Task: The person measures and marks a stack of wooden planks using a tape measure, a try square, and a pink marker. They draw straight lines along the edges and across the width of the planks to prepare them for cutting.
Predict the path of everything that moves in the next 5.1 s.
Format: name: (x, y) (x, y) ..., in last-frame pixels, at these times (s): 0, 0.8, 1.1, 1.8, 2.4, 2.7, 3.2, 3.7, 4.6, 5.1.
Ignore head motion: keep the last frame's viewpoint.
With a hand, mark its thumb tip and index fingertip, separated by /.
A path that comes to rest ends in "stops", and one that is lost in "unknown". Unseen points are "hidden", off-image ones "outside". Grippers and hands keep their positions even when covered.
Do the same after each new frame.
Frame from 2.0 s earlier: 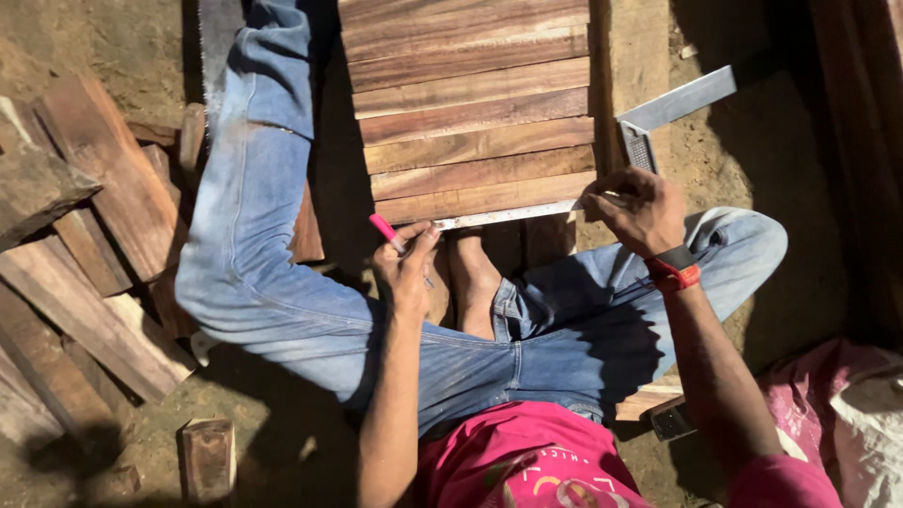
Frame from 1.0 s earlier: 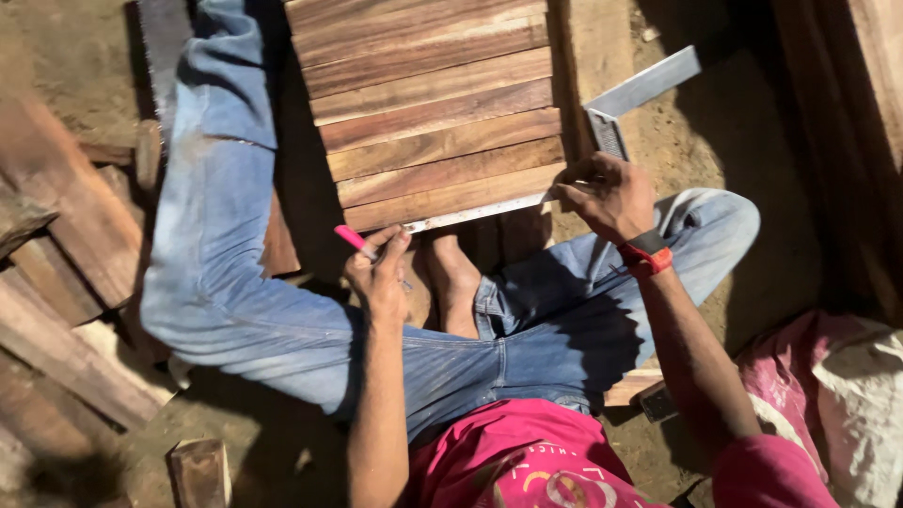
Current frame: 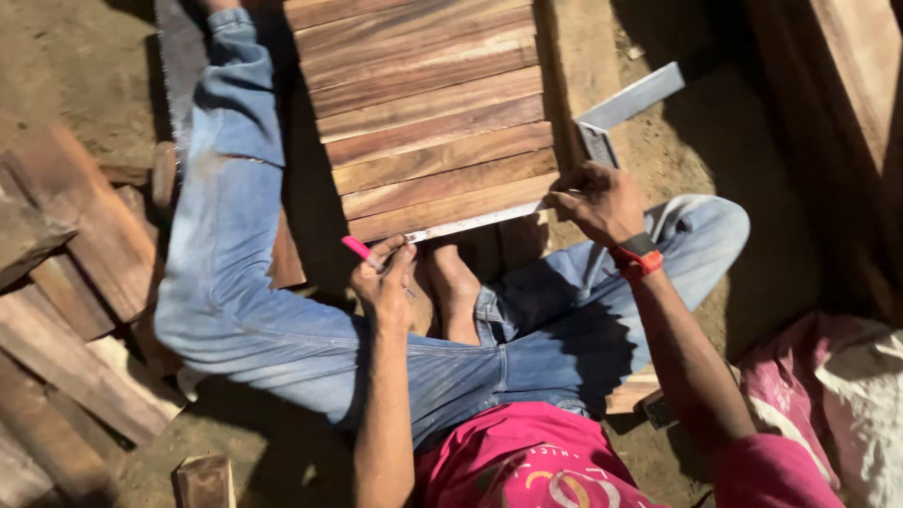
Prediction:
white tape measure: (484, 220) (473, 219) (473, 218) (477, 215) (477, 215) (477, 216) (476, 213) (472, 212) (620, 172) (620, 172)
pink marker pen: (368, 255) (362, 257) (365, 254) (368, 252) (367, 251) (368, 252) (366, 250) (363, 243) (338, 229) (342, 206)
short brown wooden plank: (451, 209) (451, 209) (451, 209) (451, 209) (451, 209) (451, 209) (451, 209) (451, 209) (452, 196) (460, 144)
left hand: (411, 248)/(401, 240) (404, 247)/(393, 239) (405, 244)/(394, 236) (409, 242)/(399, 235) (409, 243)/(400, 236) (408, 243)/(398, 235) (405, 241)/(396, 233) (401, 237)/(394, 230) (359, 213)/(367, 227) (366, 197)/(342, 196)
right hand: (555, 195)/(561, 188) (546, 196)/(561, 186) (546, 195)/(559, 188) (551, 191)/(566, 181) (551, 192)/(564, 182) (551, 192)/(561, 188) (546, 191)/(556, 186) (544, 191)/(552, 184) (543, 159)/(550, 148) (556, 153)/(584, 98)

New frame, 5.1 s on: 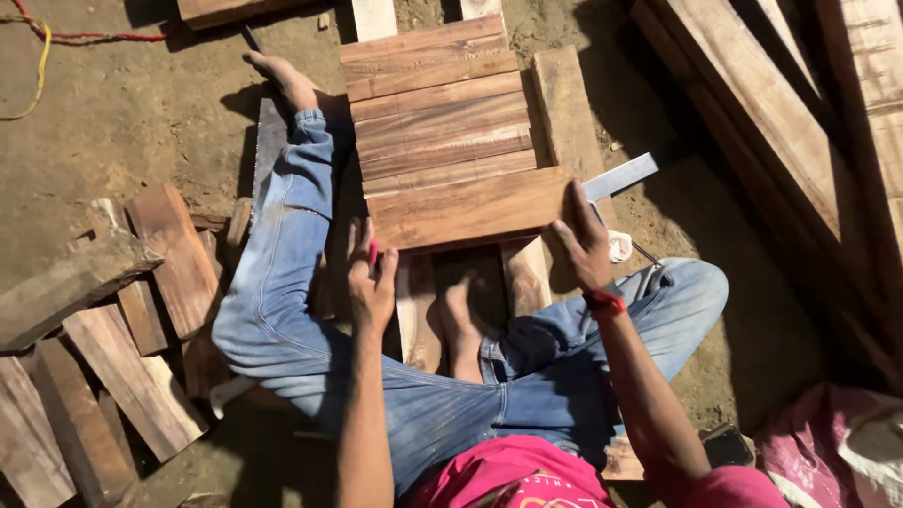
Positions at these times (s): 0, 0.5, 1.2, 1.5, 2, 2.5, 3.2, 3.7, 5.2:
metal try square: (608, 182) (603, 183) (633, 111) (445, 164) (433, 176) (432, 175) (431, 173) (431, 172) (476, 224)
pink marker pen: (372, 258) (337, 288) (350, 277) (348, 276) (347, 278) (345, 279) (346, 276) (378, 206) (481, 303)
left hand: (393, 251)/(374, 250) (360, 271)/(337, 259) (372, 265)/(347, 250) (368, 266)/(342, 252) (369, 268)/(344, 255) (368, 267)/(343, 254) (358, 269)/(359, 259) (390, 199)/(388, 189) (498, 314)/(480, 284)
right hand: (550, 218)/(571, 177) (571, 217)/(608, 194) (607, 184)/(616, 155) (477, 242)/(474, 205) (474, 253)/(460, 218) (476, 252)/(461, 217) (472, 254)/(458, 218) (473, 251)/(456, 221) (507, 320)/(495, 280)

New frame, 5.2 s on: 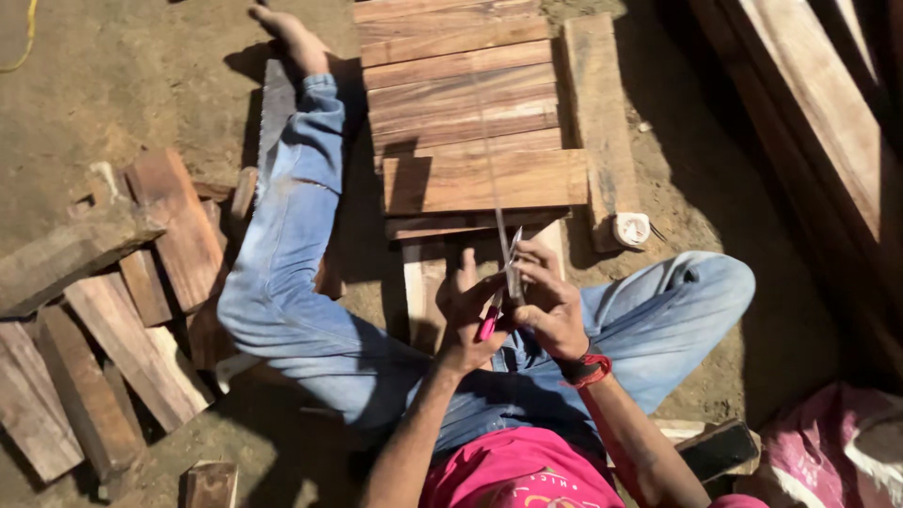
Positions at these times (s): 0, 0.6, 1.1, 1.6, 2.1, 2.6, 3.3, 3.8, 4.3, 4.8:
metal try square: (498, 212) (494, 219) (495, 155) (492, 154) (492, 154) (494, 154) (494, 154) (493, 156) (478, 158) (308, 230)
pink marker pen: (498, 294) (582, 257) (587, 256) (586, 257) (604, 219) (550, 225) (551, 229) (548, 163) (567, 211) (383, 154)
left hand: (514, 305)/(499, 275) (495, 314)/(481, 268) (468, 250)/(475, 214) (466, 249)/(475, 214) (469, 249)/(476, 213) (466, 248)/(476, 213) (467, 249)/(476, 215) (460, 243)/(470, 213) (463, 247)/(464, 209) (375, 292)/(344, 273)
right hand: (524, 314)/(513, 270) (564, 262)/(557, 254) (574, 257)/(566, 250) (574, 257)/(565, 251) (582, 211)/(585, 198) (528, 227)/(529, 203) (536, 229)/(530, 208) (528, 162)/(528, 154) (555, 234)/(548, 213) (424, 164)/(379, 106)

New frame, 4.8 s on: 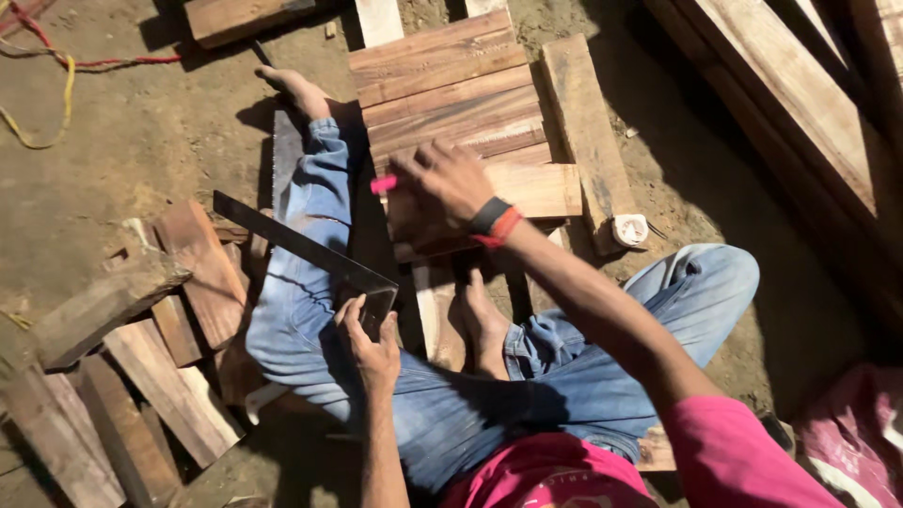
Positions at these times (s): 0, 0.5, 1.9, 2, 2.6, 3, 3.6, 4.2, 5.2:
metal try square: (325, 260) (358, 226) (507, 161) stops
pink marker pen: (388, 182) (590, 151) (581, 184) (581, 184) (659, 164) (559, 165) (560, 170) (561, 161) (569, 200)
left hand: (392, 312)/(361, 296) (412, 305)/(385, 281) (492, 253)/(499, 215) (491, 252)/(500, 214) stops
right hand: (427, 188)/(381, 139) (573, 205)/(574, 132) (576, 196)/(566, 177) (576, 195)/(565, 174) (644, 161)/(625, 153) (541, 167)/(541, 150) (544, 173)/(540, 152) (544, 176)/(557, 175) (555, 198)/(549, 180)

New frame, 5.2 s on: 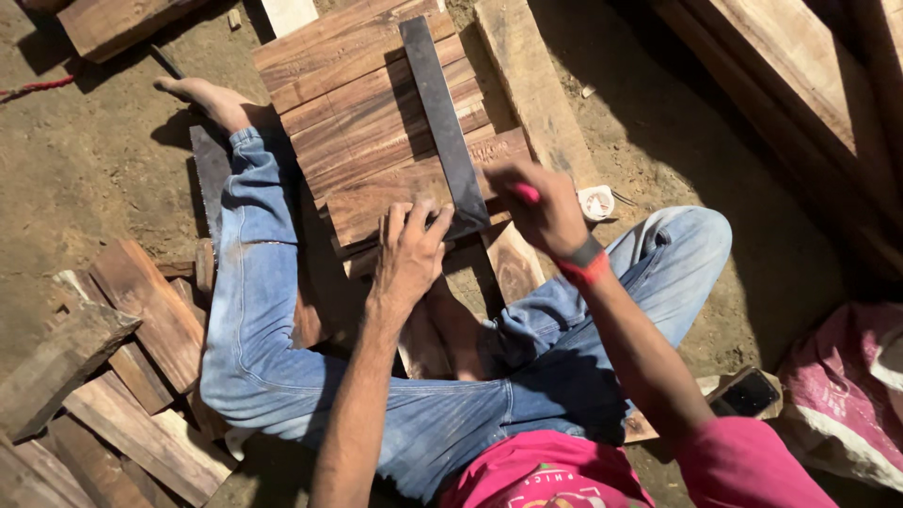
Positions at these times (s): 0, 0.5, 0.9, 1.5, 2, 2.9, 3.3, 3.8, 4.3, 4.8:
metal try square: (449, 141) (449, 141) (449, 140) (449, 140) (449, 141) (471, 218) (460, 216) (415, 143) (410, 149) (409, 150)
pink marker pen: (518, 189) (506, 143) (501, 136) (487, 93) (477, 63) (441, 275) (343, 295) (317, 320) (319, 314) (329, 303)
left hand: (442, 247)/(449, 208) (443, 248)/(448, 219) (442, 248)/(446, 213) (446, 249)/(446, 219) (447, 247)/(447, 212) (448, 314)/(426, 282) (330, 299)/(359, 289) (307, 317)/(325, 299) (318, 308)/(334, 294) (326, 294)/(344, 281)
right hand: (503, 188)/(492, 171) (492, 165)/(507, 158) (485, 158)/(502, 152) (473, 114)/(490, 108) (464, 86)/(479, 78) (450, 332)/(460, 307) (461, 318)/(469, 285) (473, 226)/(457, 192) (471, 227)/(451, 195) (473, 230)/(449, 197)

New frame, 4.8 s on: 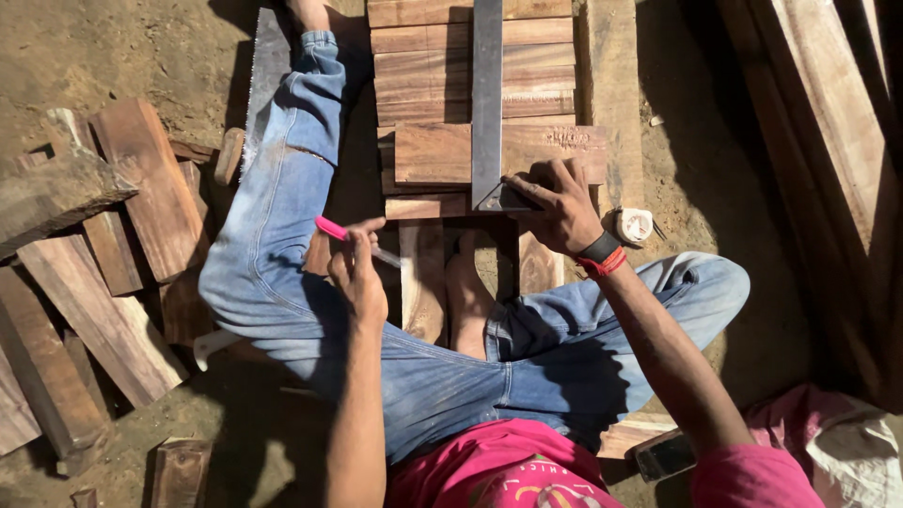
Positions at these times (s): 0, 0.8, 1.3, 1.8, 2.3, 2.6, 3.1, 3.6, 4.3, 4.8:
metal try square: (487, 119) (486, 121) (486, 122) (485, 118) (485, 120) (483, 120) (482, 118) (481, 116) (481, 117) (668, 155)
pink marker pen: (354, 241) (421, 157) (418, 164) (450, 148) (442, 164) (450, 175) (448, 150) (432, 139) (446, 196) (411, 151)
left hand: (356, 231)/(375, 224) (437, 144)/(434, 130) (435, 150)/(432, 135) (466, 133)/(465, 119) (464, 151)/(459, 141) (477, 159)/(464, 150) (467, 140)/(466, 126) (458, 123)/(451, 121) (463, 175)/(465, 178) (438, 177)/(429, 120)
right hand: (517, 216)/(510, 176) (517, 217)/(507, 177) (519, 221)/(507, 178) (516, 216)/(505, 175) (519, 223)/(504, 176) (514, 219)/(502, 175) (518, 220)/(503, 175) (514, 218)/(500, 175) (512, 218)/(500, 177) (614, 251)/(644, 222)

